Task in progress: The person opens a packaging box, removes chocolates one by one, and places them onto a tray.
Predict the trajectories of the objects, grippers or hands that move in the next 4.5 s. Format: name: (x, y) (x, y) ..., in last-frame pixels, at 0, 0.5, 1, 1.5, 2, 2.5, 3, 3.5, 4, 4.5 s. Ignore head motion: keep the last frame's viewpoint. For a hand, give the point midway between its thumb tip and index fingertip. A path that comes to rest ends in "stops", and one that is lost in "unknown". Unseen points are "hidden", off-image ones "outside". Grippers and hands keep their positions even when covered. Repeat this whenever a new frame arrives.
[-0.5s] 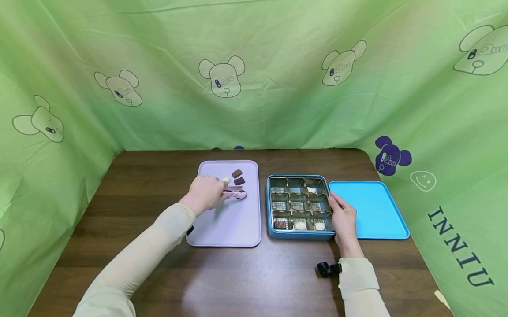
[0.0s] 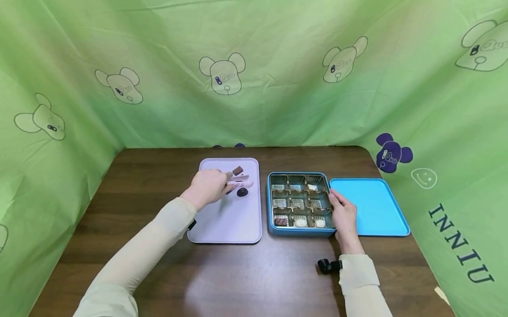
pink tongs: (240, 181) (263, 172) (292, 176) (308, 180) (313, 185) stops
left hand: (247, 182) (269, 173) (298, 175) (312, 179) (324, 180) (325, 181) (320, 176) (321, 177) stops

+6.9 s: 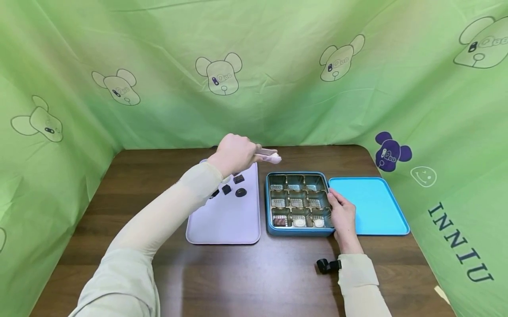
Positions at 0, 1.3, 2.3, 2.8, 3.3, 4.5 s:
pink tongs: (267, 156) (239, 180) (241, 174) (254, 176) (264, 191) (275, 217)
white heart-shaped chocolate: (275, 156) (248, 181) stops
left hand: (273, 156) (247, 181) (250, 173) (261, 176) (271, 190) (280, 217)

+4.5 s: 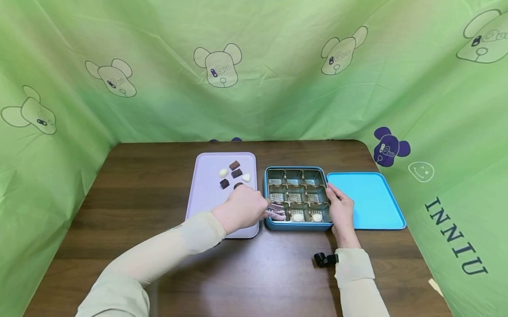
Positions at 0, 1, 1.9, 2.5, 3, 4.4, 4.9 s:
pink tongs: (274, 211) (280, 214) (279, 213) (278, 208) (273, 196) (224, 188) (221, 193)
brown rectangular chocolate: hidden hidden hidden (281, 211) (280, 197) (232, 188) (228, 195)
left hand: (278, 212) (283, 209) (282, 208) (276, 204) (272, 196) (232, 189) (229, 195)

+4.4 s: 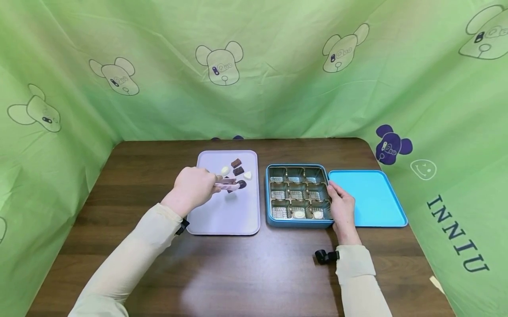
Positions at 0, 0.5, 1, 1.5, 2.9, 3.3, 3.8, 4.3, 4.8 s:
pink tongs: (225, 185) (223, 190) (223, 191) (224, 190) (295, 206) (297, 211) (299, 213) (303, 215) (303, 215)
brown rectangular chocolate: (233, 185) (229, 192) stops
left hand: (233, 186) (230, 192) (230, 194) (233, 191) (297, 204) (300, 207) (304, 209) (310, 210) (310, 207)

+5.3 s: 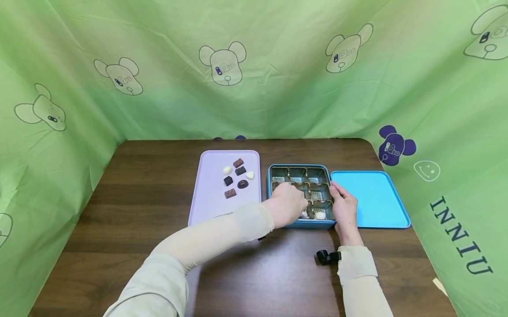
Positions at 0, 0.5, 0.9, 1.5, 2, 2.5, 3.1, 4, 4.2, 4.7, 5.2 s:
pink tongs: (303, 214) (299, 211) (298, 203) (278, 185) (254, 180) (243, 186) (240, 191) (240, 189) (244, 185) (271, 177) (307, 190)
white oval chocolate: hidden (303, 210) (302, 203) (284, 186) (262, 180) (249, 187) (245, 193) stops
left hand: (312, 211) (305, 204) (298, 200) (277, 187) (259, 184) (246, 189) (244, 192) (246, 190) (249, 186) (278, 178) (309, 190)

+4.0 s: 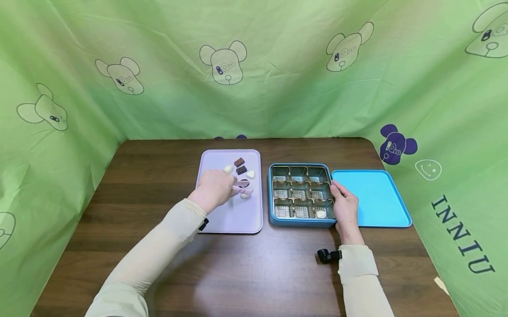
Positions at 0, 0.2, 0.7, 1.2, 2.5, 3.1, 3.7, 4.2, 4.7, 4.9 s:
pink tongs: (241, 188) (244, 184) (272, 176) (308, 189) hidden hidden hidden hidden (326, 214) (325, 213)
left hand: (246, 189) (250, 185) (279, 177) (310, 189) (336, 204) (340, 203) (341, 206) (342, 205) (340, 208) (339, 208)

